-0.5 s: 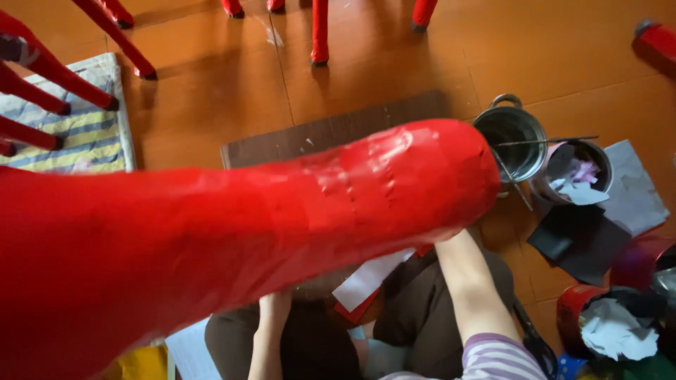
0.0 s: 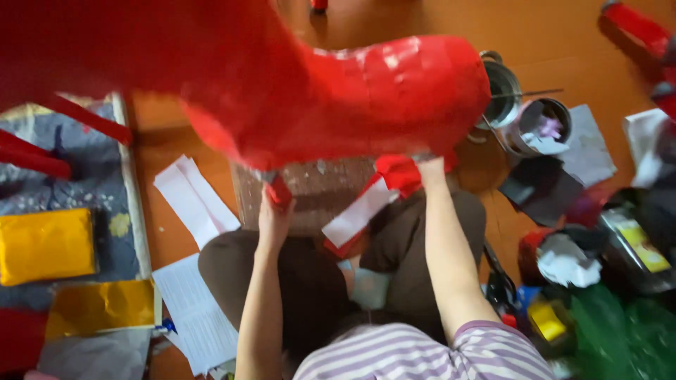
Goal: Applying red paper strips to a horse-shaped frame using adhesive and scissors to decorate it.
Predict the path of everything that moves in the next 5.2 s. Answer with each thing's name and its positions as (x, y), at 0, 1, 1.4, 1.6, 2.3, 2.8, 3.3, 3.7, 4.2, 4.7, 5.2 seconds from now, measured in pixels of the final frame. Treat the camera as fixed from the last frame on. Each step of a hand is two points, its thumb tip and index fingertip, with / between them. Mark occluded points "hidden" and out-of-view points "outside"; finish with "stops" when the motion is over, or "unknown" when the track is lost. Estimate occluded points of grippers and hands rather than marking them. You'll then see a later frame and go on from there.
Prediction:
red paper-covered horse: (327, 100) (355, 72) (358, 77) (357, 76) (363, 82) (348, 98) (353, 111) (84, 120) outside outside outside
left hand: (293, 200)/(270, 183) (300, 194)/(285, 182) (300, 193)/(286, 184) (297, 192)/(287, 183) (309, 204)/(273, 175) (291, 174)/(283, 145) (302, 171)/(290, 160) (73, 234)/(50, 223) outside outside outside
right hand: (403, 148)/(405, 148) (388, 147)/(427, 141) (389, 146)/(407, 141) (391, 145)/(403, 140) (388, 183)/(408, 171) (359, 200)/(359, 196) (361, 191)/(363, 186) (364, 189)/(365, 190) (365, 193)/(365, 192) (369, 195)/(369, 195) (371, 200)/(372, 201)

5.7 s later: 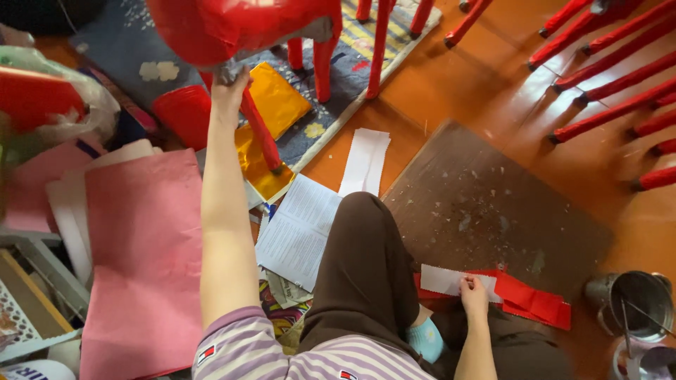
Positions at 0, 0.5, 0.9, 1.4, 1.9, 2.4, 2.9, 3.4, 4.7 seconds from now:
red paper-covered horse: (248, 23) (314, 33) stops
woven horse frame with red legs: hidden hidden outside outside outside outside outside (550, 125) (512, 106)
left hand: (247, 71)/(234, 63) (381, 182)/(380, 179) (466, 356)/(459, 354) (454, 335)/(438, 328) (460, 329)/(441, 323) (452, 330)/(446, 327) (382, 242)/(389, 250) (376, 197)/(367, 168) (386, 199)/(384, 191)
right hand: (463, 280)/(462, 280) (476, 274)/(481, 267) outside outside outside outside (533, 273)/(635, 274) (446, 241)/(512, 238) (477, 245)/(468, 229)

